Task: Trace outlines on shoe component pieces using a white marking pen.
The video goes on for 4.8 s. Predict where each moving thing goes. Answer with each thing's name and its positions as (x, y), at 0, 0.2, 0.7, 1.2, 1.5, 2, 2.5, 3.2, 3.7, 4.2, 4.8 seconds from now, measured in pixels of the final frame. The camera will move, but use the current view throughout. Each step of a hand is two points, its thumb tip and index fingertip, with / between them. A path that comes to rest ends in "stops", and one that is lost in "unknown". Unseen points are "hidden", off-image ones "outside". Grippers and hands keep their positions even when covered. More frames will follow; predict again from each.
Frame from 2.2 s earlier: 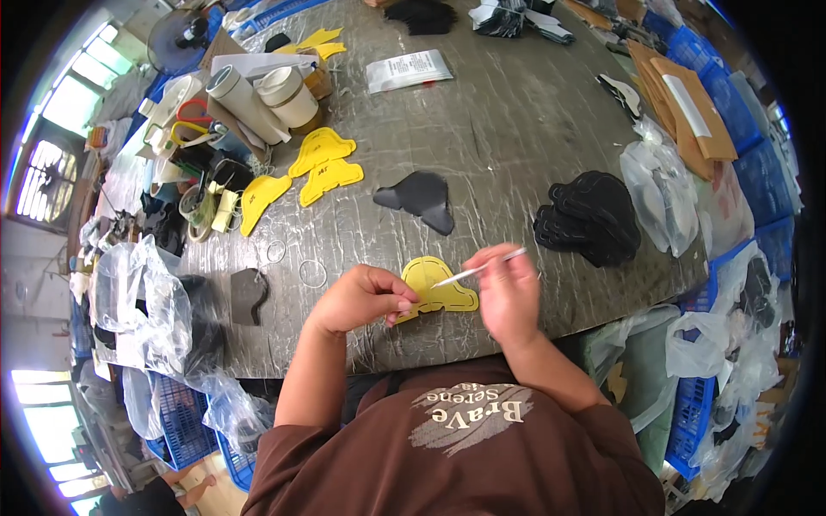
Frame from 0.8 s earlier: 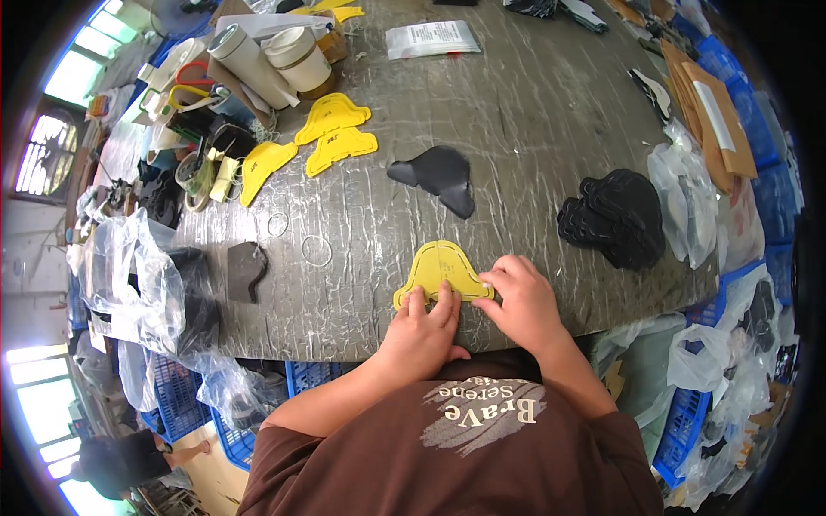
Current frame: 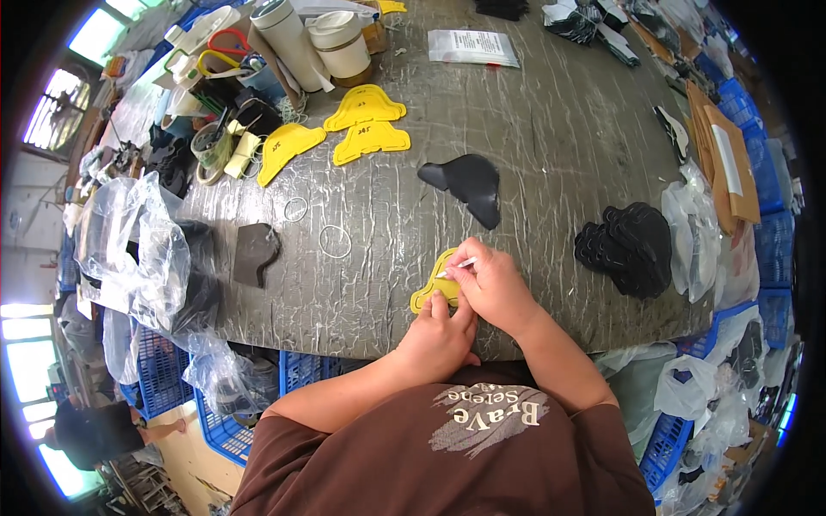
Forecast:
white marking pen: (458, 266) (459, 265) (470, 245) (485, 240) (485, 242) (501, 251) (509, 274) (525, 303) (530, 314) (526, 314) (456, 316)
left hand: (468, 360)/(466, 310) (469, 361)/(467, 311) (469, 362)/(471, 305) (468, 362)/(470, 306) (468, 361)/(469, 305) (466, 361)/(469, 305) (467, 361)/(468, 304) (466, 361)/(467, 304) (468, 362)/(468, 304) (461, 340)/(461, 303) (454, 294)/(462, 282)
right hand: (449, 268)/(455, 264) (449, 269)/(455, 264) (460, 248)/(466, 244) (477, 238)/(483, 236) (481, 240)/(486, 238) (495, 248)/(500, 248) (502, 273)/(509, 270) (519, 301)/(525, 301) (524, 311)/(531, 314) (519, 313)/(528, 315) (452, 321)/(459, 312)

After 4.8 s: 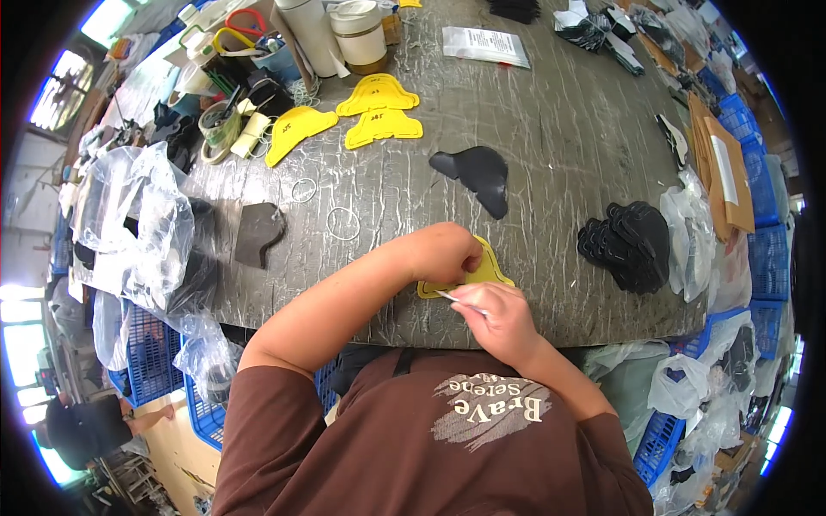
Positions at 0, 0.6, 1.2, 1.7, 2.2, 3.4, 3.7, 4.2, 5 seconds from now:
white marking pen: (462, 302) (447, 296) (466, 295) (493, 288) (496, 287) (527, 298) (523, 301) (520, 258) (492, 245)
yellow slotted template: (472, 271) (472, 271) (472, 271) (472, 271) (472, 271) (472, 271) (477, 269) (472, 304) (473, 349)
black shoe heel piece: hidden hidden hidden hidden hidden hidden hidden (474, 266) (456, 265)
left hand: (457, 283)/(465, 271) (459, 285)/(467, 269) (456, 281)/(466, 272) (457, 280)/(464, 271) (456, 277)/(463, 271) (455, 277)/(459, 269) (452, 284)/(464, 233) (447, 311)/(445, 297) (451, 346)/(447, 333)
right hand: (458, 307)/(465, 298) (439, 301)/(447, 296) (458, 297)/(466, 295) (482, 285)/(489, 284) (488, 285)/(495, 285) (520, 295)/(527, 296) (516, 299)/(524, 300) (528, 251)/(519, 246) (476, 248)/(474, 233)

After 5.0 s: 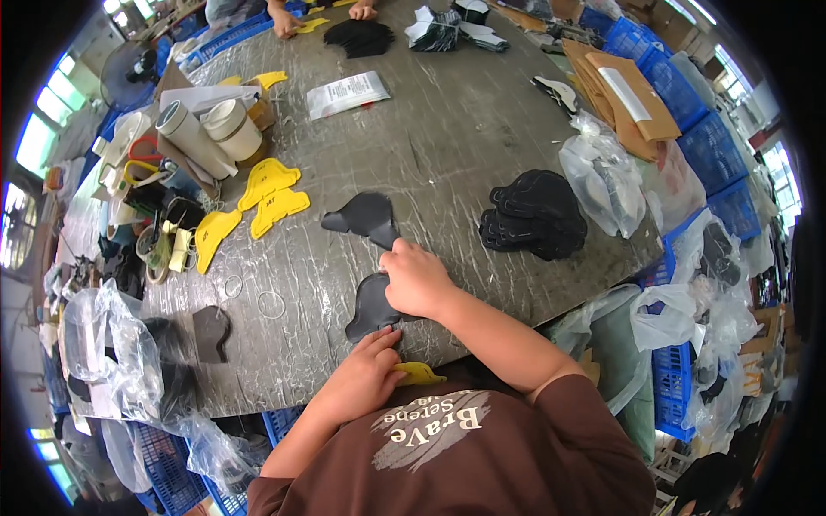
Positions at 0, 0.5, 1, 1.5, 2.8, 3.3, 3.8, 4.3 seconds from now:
white marking pen: (403, 274) (386, 273) (580, 192) (374, 234) (426, 310) stops
yellow slotted template: (412, 374) (413, 370) (367, 352) (351, 340) (379, 295) (380, 293) (376, 293) (360, 298)
black shoe heel piece: (376, 306) (373, 305) (538, 197) stops
left hand: (401, 377)/(393, 367) (397, 372)/(389, 361) (344, 344)/(357, 335) (320, 339)/(335, 321) (367, 336)/(360, 312) (369, 336)/(364, 315) (398, 349)/(392, 318) (426, 365)/(412, 320)
right hand: (394, 282)/(388, 270) (393, 287)/(384, 272) (566, 196)/(567, 175) (378, 252)/(380, 230) (423, 325)/(422, 302) stops

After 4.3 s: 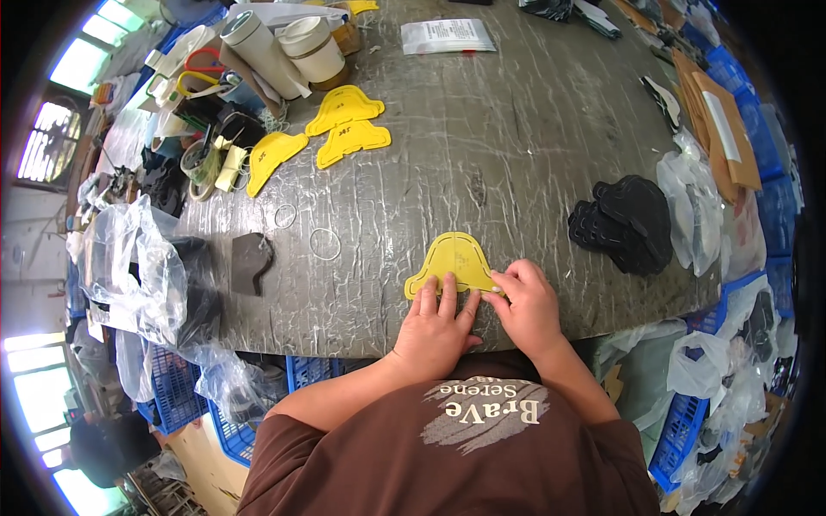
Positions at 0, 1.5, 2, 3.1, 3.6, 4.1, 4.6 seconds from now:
white marking pen: (496, 286) (440, 260) (451, 234) (478, 221) (499, 229) (507, 255) (509, 268)
right hand: (490, 299)/(494, 278) (433, 264)/(439, 259) (443, 237)/(450, 233) (471, 219)/(478, 217) (488, 230)/(496, 228) (497, 254)/(503, 252) (499, 268)/(505, 267)

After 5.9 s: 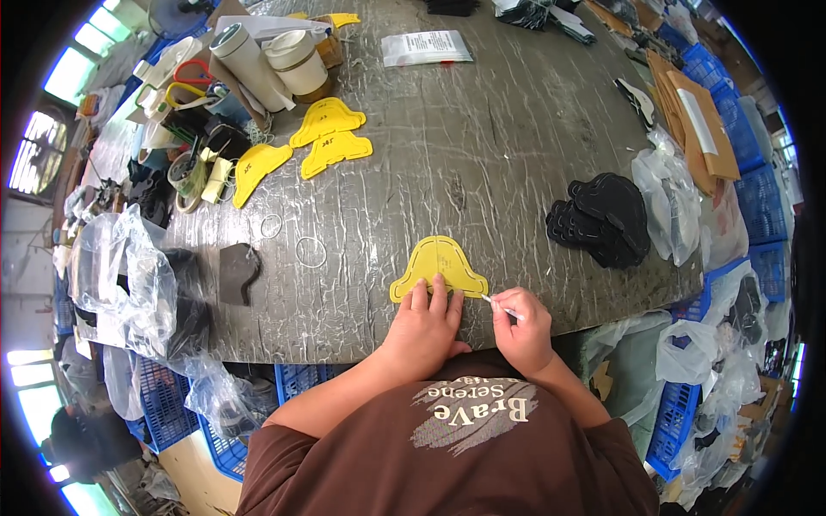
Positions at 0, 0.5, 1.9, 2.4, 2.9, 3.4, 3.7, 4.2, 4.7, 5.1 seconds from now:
white marking pen: (502, 307) (505, 297) (429, 296) (448, 287) (462, 282) (462, 284) (473, 284) (494, 290) (514, 285) (482, 213)
left hand: (463, 349)/(456, 293) (441, 295)/(441, 275) (436, 279)/(440, 261) (434, 279)/(440, 262) (431, 278)/(438, 264) (431, 279)/(437, 264) (430, 278)/(437, 263) (430, 278)/(435, 263) (427, 278)/(434, 237) (411, 249)/(401, 223)
right hand: (495, 304)/(502, 304) (498, 295)/(507, 297) (425, 297)/(433, 297) (444, 286)/(450, 286) (456, 282)/(464, 281) (457, 285)/(464, 283) (467, 283)/(473, 283) (487, 288)/(493, 289) (502, 278)/(507, 277) (489, 218)/(475, 203)

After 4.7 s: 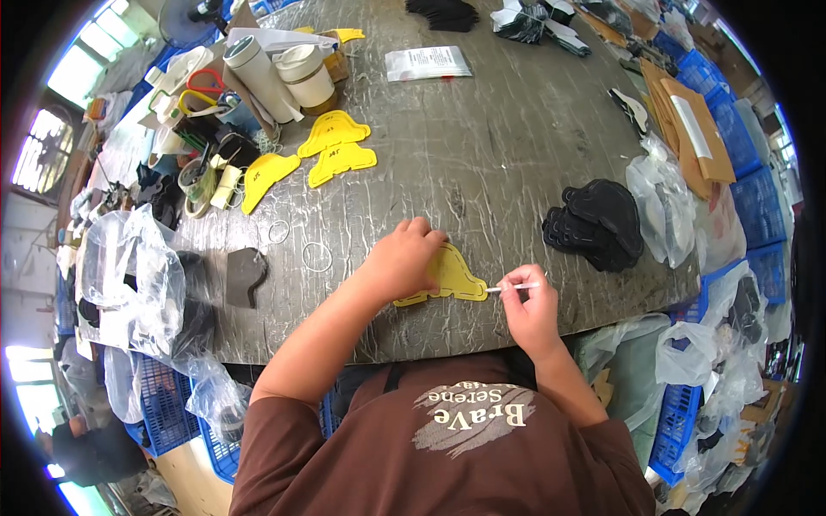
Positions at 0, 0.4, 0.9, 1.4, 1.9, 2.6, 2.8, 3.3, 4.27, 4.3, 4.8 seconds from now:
white marking pen: (512, 288) (481, 220) (498, 170) (498, 170) (498, 170) (498, 170) (498, 170) (498, 170) hidden hidden hidden
yellow slotted template: (444, 275) (429, 265) (347, 231) stops
black shoe heel piece: hidden (459, 286) (429, 270) (459, 270) (610, 219) (611, 212) stops
translucent plastic bag with blue label: hidden hidden hidden hidden hidden (709, 242) (723, 255) (638, 287) (498, 207) (494, 205) (473, 206)
left hand: (428, 283)/(435, 245) (413, 256)/(403, 230) (399, 247)/(395, 233) (435, 237)/(435, 239) (600, 173)/(595, 160) (432, 219)/(432, 215) (446, 217)/(447, 212) (631, 273)/(630, 258) (480, 242)/(476, 213) (478, 241)/(475, 212) (475, 249)/(467, 218)
right hand: (501, 282)/(506, 281) (488, 225)/(474, 211) (457, 301)/(449, 258) (481, 302)/(496, 255) (591, 305)/(614, 288) (702, 252)/(708, 255) (739, 269)/(739, 265) (671, 257)/(667, 269) (548, 235)/(512, 218) (545, 233)/(508, 217) (521, 224)/(488, 209)

